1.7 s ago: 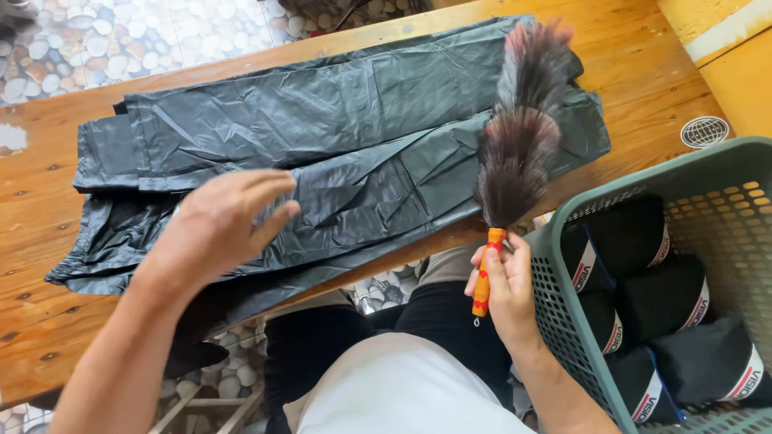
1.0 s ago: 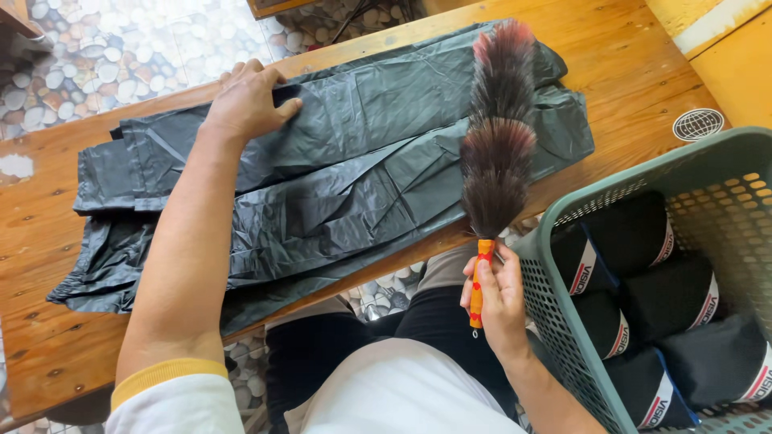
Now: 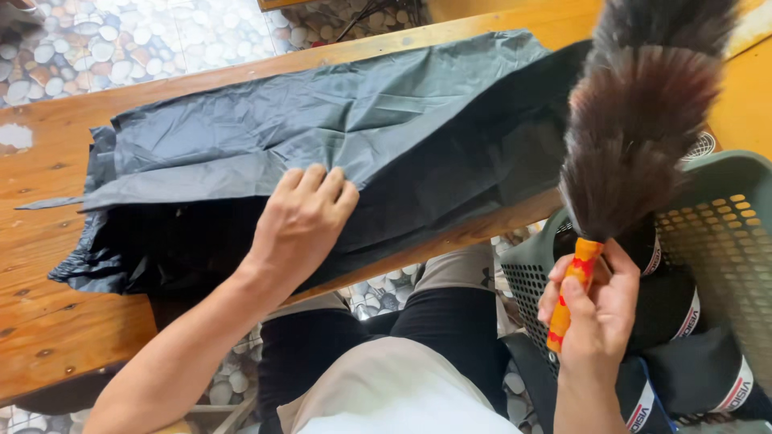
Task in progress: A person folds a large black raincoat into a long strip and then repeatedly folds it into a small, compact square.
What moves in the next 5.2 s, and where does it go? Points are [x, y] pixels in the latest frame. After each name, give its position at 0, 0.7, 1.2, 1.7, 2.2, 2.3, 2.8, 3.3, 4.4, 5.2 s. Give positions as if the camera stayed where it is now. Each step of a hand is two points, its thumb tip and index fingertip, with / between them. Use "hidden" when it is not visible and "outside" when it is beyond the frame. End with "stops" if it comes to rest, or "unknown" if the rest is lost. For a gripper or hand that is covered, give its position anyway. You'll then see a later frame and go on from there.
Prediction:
black raincoat: [338, 159] [313, 166] [323, 165] [337, 166] [327, 166] [329, 166] [338, 169] [338, 171] [336, 177] [337, 179]
feather duster with orange handle: [630, 151] [574, 158] [371, 178] [674, 138] [572, 132] [501, 148] [554, 138] [428, 145] [614, 125] [604, 132]
left hand: [333, 185]/[340, 194] [331, 217]/[340, 208] [327, 226]/[339, 208] [319, 207]/[326, 203] [288, 100]/[273, 83] [294, 129]/[275, 105] [206, 157]/[178, 130] [168, 149]/[157, 133] [282, 273]/[274, 227] [240, 186]/[236, 192]
right hand: [572, 280]/[597, 238] [522, 241]/[548, 213] [398, 281]/[393, 229] [601, 232]/[640, 203] [523, 254]/[550, 211] [483, 269]/[499, 220] [502, 231]/[534, 196] [438, 235]/[456, 193] [565, 193]/[594, 173] [563, 193]/[588, 174]

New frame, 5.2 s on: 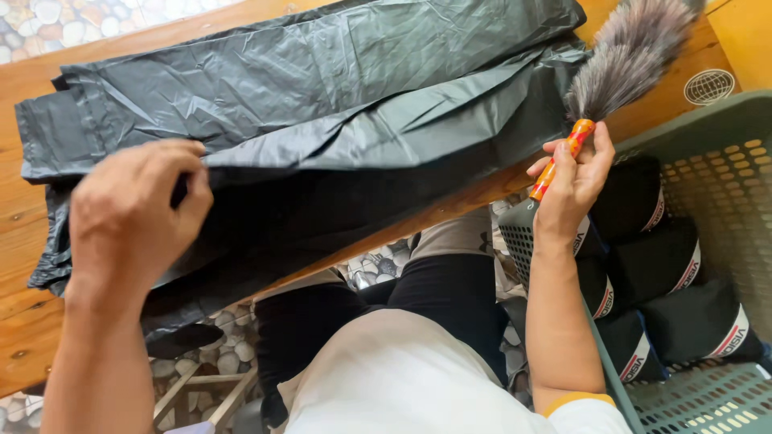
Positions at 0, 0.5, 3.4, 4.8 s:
black raincoat: [314, 147] [313, 136] [317, 138] [292, 146]
feather duster with orange handle: [615, 75] [582, 62] [554, 136] [301, 142]
left hand: [199, 164]/[195, 171] [228, 139]/[207, 113] [215, 42]/[210, 46] [79, 271]/[58, 240]
right hand: [567, 149]/[595, 124] [516, 169]/[553, 135] [546, 224]/[558, 191] [319, 279]/[323, 223]

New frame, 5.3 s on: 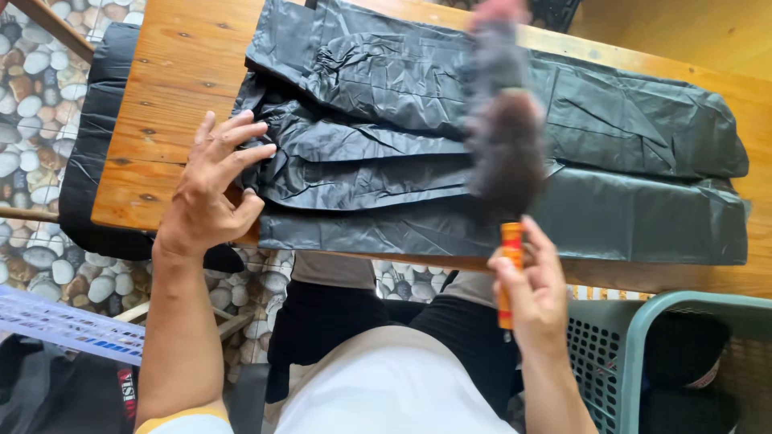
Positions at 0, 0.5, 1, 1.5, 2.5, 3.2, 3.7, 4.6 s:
black raincoat: [476, 151] [487, 147] [496, 154] [486, 151] [477, 156] [480, 147] [485, 157] [463, 140]
feather duster with orange handle: [507, 157] [634, 161] [512, 163] [568, 161] [525, 154] outside outside outside
left hand: [247, 189]/[275, 152] [270, 140]/[275, 127] [285, 31]/[272, 22] [269, 5]/[260, 3] [289, 16]/[287, 4] [352, 257]/[366, 214] [306, 234]/[325, 215] [287, 51]/[276, 48]
right hand: [502, 266]/[524, 223] [572, 271]/[605, 239] [468, 310]/[495, 261] [483, 278]/[515, 236] [505, 277]/[524, 229] [760, 232]/outside [712, 279]/[727, 222] [740, 168]/[755, 163]

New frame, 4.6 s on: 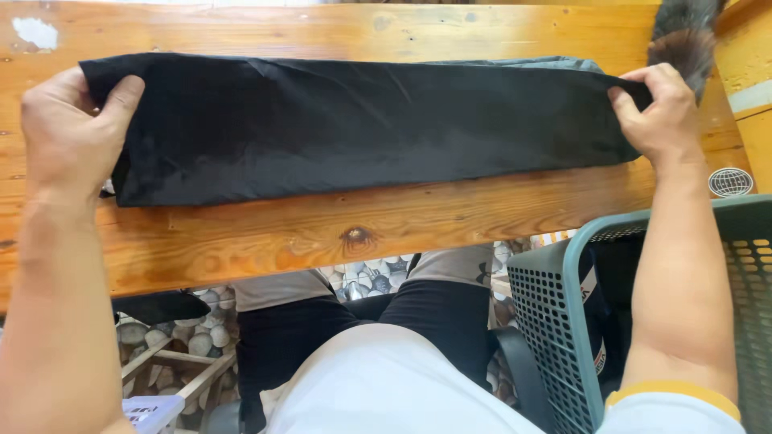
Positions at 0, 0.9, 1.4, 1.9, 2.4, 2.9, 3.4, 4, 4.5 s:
black raincoat: [368, 127] [367, 133] [365, 133] [373, 131] [375, 134] [369, 134] [371, 140] [376, 132] [365, 143]
feather duster with orange handle: [680, 58] [680, 58] [680, 58] [680, 58] [669, 76] [637, 61] [503, 131] [328, 140] [488, 133]
left hand: [140, 83]/[130, 83] [161, 112]/[137, 113] stops
right hand: [615, 88]/[626, 80] [580, 76]/[594, 75] [589, 74]/[597, 70] [610, 71]/[610, 69] [659, 130]/[684, 129] [632, 127]/[644, 109] [528, 231]/[532, 195] [363, 276]/[360, 230] [508, 235]/[517, 199]

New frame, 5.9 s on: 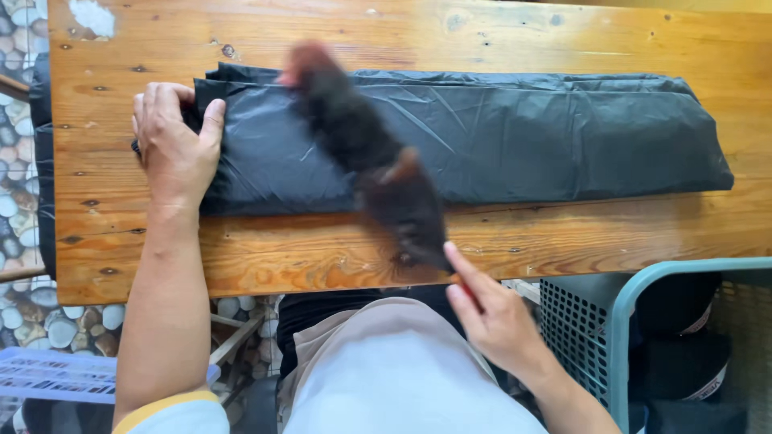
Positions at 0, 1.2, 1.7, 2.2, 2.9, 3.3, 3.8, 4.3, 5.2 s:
black raincoat: [446, 139] hidden [471, 141] [412, 181] [356, 222] [356, 222] [356, 222] [392, 208] [425, 189]
feather duster with orange handle: [392, 193] [764, 115] stops
right hand: [456, 291]/[454, 246] [635, 127]/[657, 86] [606, 128]/[624, 92] [611, 127]/[625, 92] [621, 103]/[631, 75] [298, 155]/[295, 104] [250, 149]/[248, 108] [260, 158]/[252, 110] [258, 159]/[253, 124]

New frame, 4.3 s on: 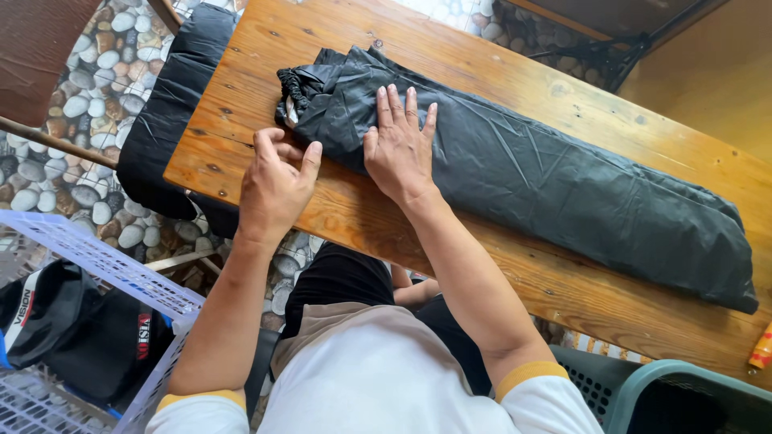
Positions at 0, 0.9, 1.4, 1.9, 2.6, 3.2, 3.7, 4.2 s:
black raincoat: [519, 175] [536, 180] [560, 191] [553, 184] [561, 180] [567, 180] [589, 185] [587, 188]
left hand: [317, 147]/[282, 133] [363, 138]/[318, 93] [363, 158]/[369, 106] [372, 159]/[399, 129] [431, 139]/[419, 100] [420, 150]/[421, 103] [392, 117]/[374, 83] [394, 145]/[371, 124]
right hand: [371, 133]/[380, 94] [369, 132]/[377, 105] [384, 129]/[385, 102] [406, 136]/[411, 95] [436, 142]/[443, 96] [397, 144]/[415, 105] [402, 144]/[419, 104] [410, 143]/[425, 102]

